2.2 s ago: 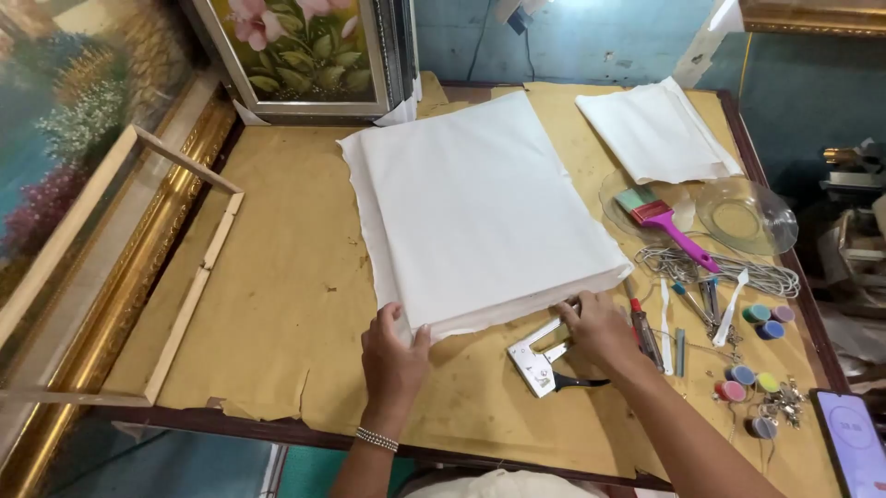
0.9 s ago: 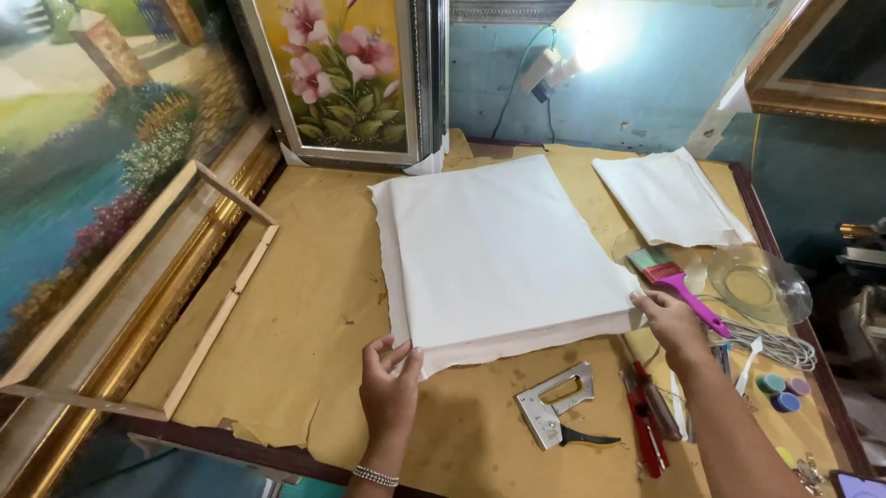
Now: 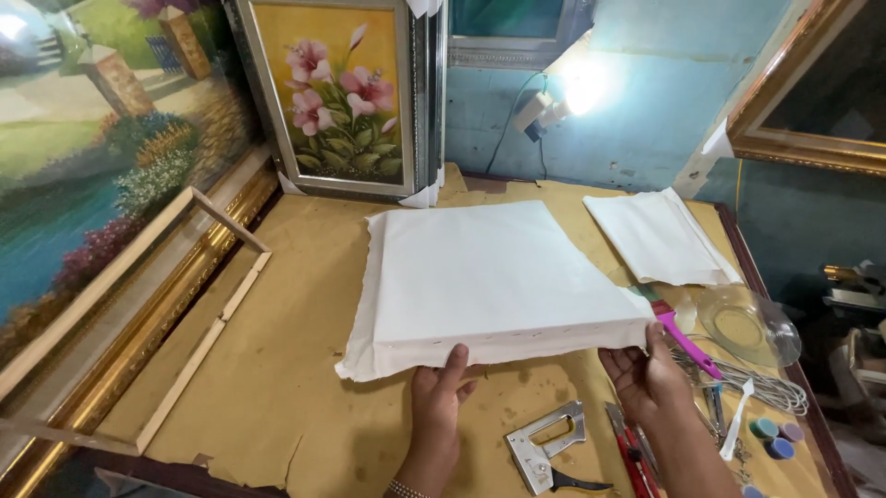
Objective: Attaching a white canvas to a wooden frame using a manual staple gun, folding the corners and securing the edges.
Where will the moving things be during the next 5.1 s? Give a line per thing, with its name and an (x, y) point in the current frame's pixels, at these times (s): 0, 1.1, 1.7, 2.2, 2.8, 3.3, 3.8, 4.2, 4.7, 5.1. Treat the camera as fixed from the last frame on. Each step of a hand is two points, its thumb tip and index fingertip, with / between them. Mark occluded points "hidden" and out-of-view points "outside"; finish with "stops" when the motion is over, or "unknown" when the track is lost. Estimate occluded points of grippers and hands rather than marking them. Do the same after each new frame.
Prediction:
white canvas on wooden frame: (485, 284) (483, 276) (505, 288) (512, 280) (510, 279) (495, 286) (458, 288) (427, 309) (395, 327) (367, 353)
silver staple gun: (548, 448) (548, 448) (532, 439) (557, 353) (561, 392) (537, 409) (532, 434) stops
left hand: (460, 346)/(436, 395) (477, 321)/(483, 335) (493, 327)/(474, 297) (512, 321)/(498, 293) (500, 317)/(482, 287) (496, 329)/(458, 377) (366, 323)/(393, 335) (295, 324)/(321, 311) (441, 441)/(425, 414) (323, 468)/(358, 462)
right hand: (653, 324)/(634, 323) (482, 335)/(493, 370) (527, 466)/(544, 441) (557, 369)/(548, 370) (590, 330)/(551, 385) (523, 437)/(552, 420) (602, 338)/(572, 331) (544, 330)/(516, 338) (443, 366)/(423, 373) (471, 324)/(471, 316)

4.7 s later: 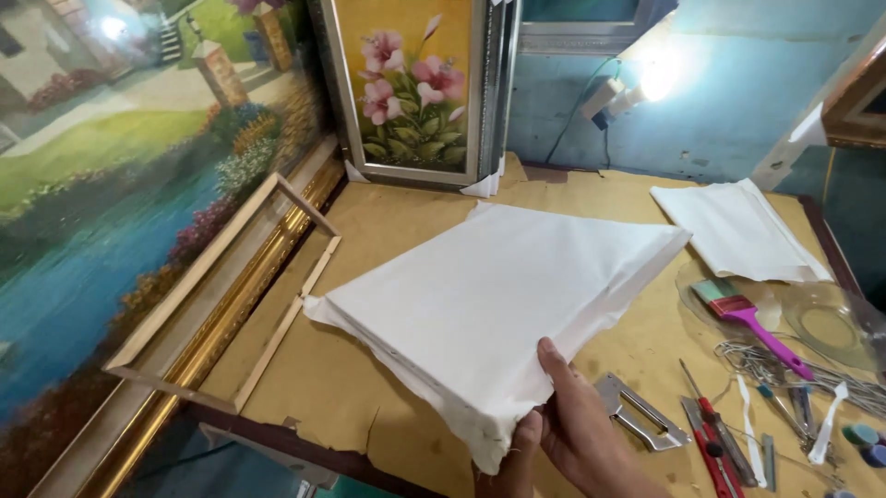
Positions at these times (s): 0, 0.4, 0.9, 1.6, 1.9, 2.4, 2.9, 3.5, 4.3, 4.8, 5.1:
white canvas on wooden frame: (491, 304) (463, 329) (529, 316) (513, 293) (520, 297) (552, 295) (552, 278) (541, 274) (547, 277) stops
left hand: (539, 415)/(518, 389) (426, 433)/(451, 432) (339, 349)/(375, 334) (499, 334)/(529, 334) (455, 328)/(484, 314) (526, 352)/(525, 349) (583, 349)/(585, 344) (607, 348)/(617, 348) (610, 320)/(608, 353) (604, 326)/(612, 340) (602, 325)/(612, 339)
right hand: (543, 343)/(519, 349) (572, 303)/(565, 297) (667, 334)/(665, 317) (584, 392)/(579, 374) (658, 352)/(618, 323) (663, 336)/(632, 350) (666, 332)/(626, 376) (629, 344)/(641, 401) (637, 351)/(657, 396) (628, 332)/(624, 393) (623, 336)/(623, 389)

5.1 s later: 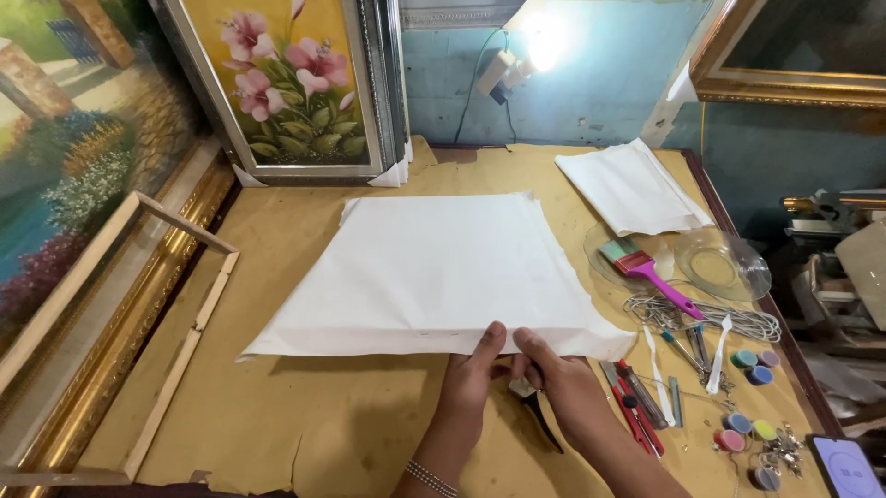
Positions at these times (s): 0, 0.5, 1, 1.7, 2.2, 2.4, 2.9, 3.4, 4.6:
white canvas on wooden frame: (443, 277) (443, 276) (444, 279) (444, 269) (443, 270) (445, 268) (440, 270) (429, 264) (404, 266)
silver staple gun: (526, 393) (526, 393) (526, 393) (535, 383) (578, 397) (587, 349) (564, 330) (551, 370) (535, 397)
left hand: (500, 320)/(513, 332) (510, 333)/(524, 325) (526, 341)/(535, 348) (525, 305)/(524, 310) (530, 308)/(529, 322) (534, 304)/(530, 288) (527, 303)/(532, 312) (510, 301)/(500, 286) (495, 334)/(510, 327)
right hand: (520, 329)/(525, 384) (525, 329)/(562, 378) (530, 335)/(540, 382) (514, 435)/(549, 381) (589, 400)/(558, 379) (591, 359)/(580, 382) (556, 341)/(566, 349) (534, 370)/(549, 395) (520, 307)/(505, 345)

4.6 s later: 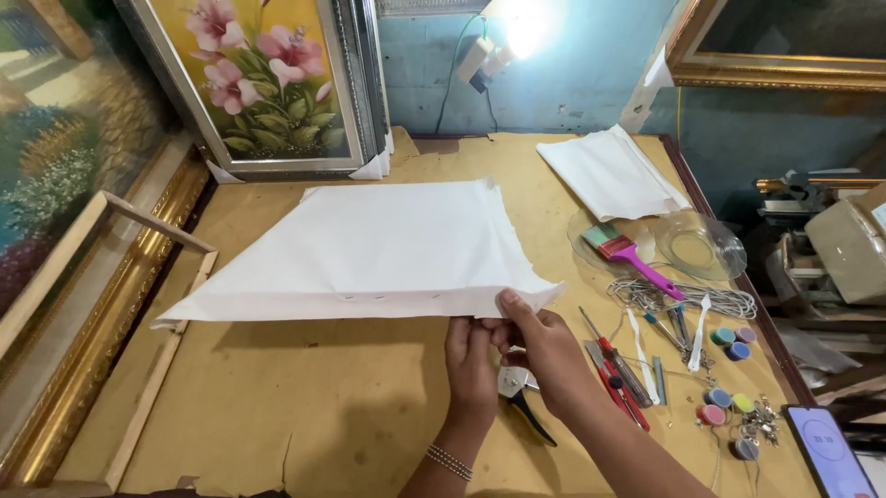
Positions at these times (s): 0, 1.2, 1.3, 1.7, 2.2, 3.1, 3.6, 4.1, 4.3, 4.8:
silver staple gun: (518, 387) (518, 387) (518, 387) (522, 378) (579, 328) (592, 349) (573, 318) (585, 334) (605, 366) (558, 352)
left hand: (482, 321)/(497, 313) (511, 277)/(505, 271) (513, 276)/(503, 268) (524, 281)/(519, 281) (534, 284)/(526, 278) (534, 278)/(530, 276) (530, 277)/(528, 277) (535, 283)/(535, 284) (527, 280)/(530, 283) (539, 294)/(527, 285)
right hand: (506, 293)/(492, 331) (519, 292)/(517, 326) (523, 317)/(520, 326) (511, 416)/(534, 374) (596, 338)/(573, 359) (642, 289)/(577, 355) (558, 330)/(570, 344) (600, 289)/(574, 336) (651, 289)/(592, 351) (540, 377)/(548, 366)

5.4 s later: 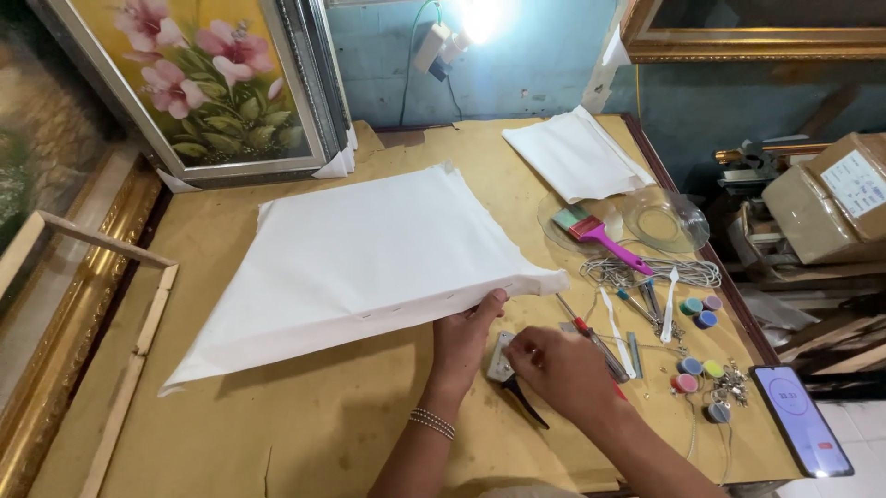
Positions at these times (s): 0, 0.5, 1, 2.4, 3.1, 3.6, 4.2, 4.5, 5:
white canvas on wooden frame: (367, 263) (366, 264) (368, 259) (353, 208) (353, 213) (383, 230) (424, 249) (420, 248) (453, 238)
screwdriver with red and clear handle: (590, 335) (590, 335) (590, 339) (666, 165) (621, 175) (612, 322) (602, 342) stops
left hand: (501, 292)/(499, 283) (515, 283)/(501, 278) (503, 255)/(505, 258) (524, 186)/(535, 197) (516, 198)/(525, 203) (530, 241)/(508, 221) (529, 309)/(506, 294) (396, 334)/(382, 324) (455, 319)/(462, 298)
right hand: (511, 351)/(518, 358) (568, 299)/(571, 298) (589, 358)/(596, 351) (608, 174)/(620, 160) (574, 188)/(588, 178) (608, 331)/(616, 348) (555, 299)/(547, 291) (567, 264)/(562, 267) (496, 253)/(487, 287)

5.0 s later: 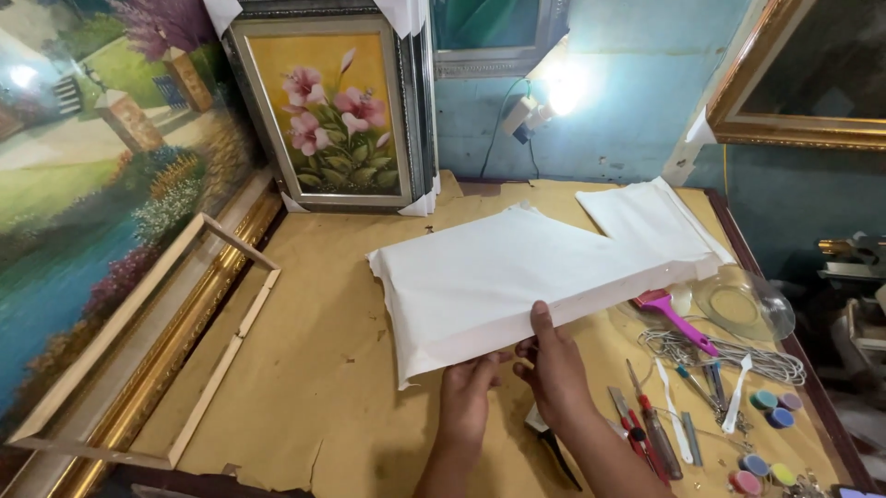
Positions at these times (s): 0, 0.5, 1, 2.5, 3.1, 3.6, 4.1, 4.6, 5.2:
white canvas on wooden frame: (505, 284) (515, 294) (523, 287) (515, 289) (494, 289) (507, 286) (508, 290) (511, 276) (514, 270)
silver staple gun: (543, 429) (543, 429) (543, 429) (543, 429) (543, 429) (543, 429) (550, 419) (585, 373) (558, 325)
left hand: (496, 355)/(505, 338) (526, 352)/(503, 325) (533, 358)/(534, 324) (489, 362)/(483, 329) (484, 335)/(468, 320) (498, 322)/(474, 308) (521, 329)/(489, 315) (518, 305)/(474, 285) (517, 296)/(488, 271)
right hand: (541, 303)/(529, 332) (532, 332)/(541, 361) (530, 331)/(548, 379) (491, 353)/(493, 385) (514, 323)/(518, 359) (498, 324)/(526, 366) (526, 465)/(571, 415) (598, 384)/(584, 371) (547, 322)/(553, 359)

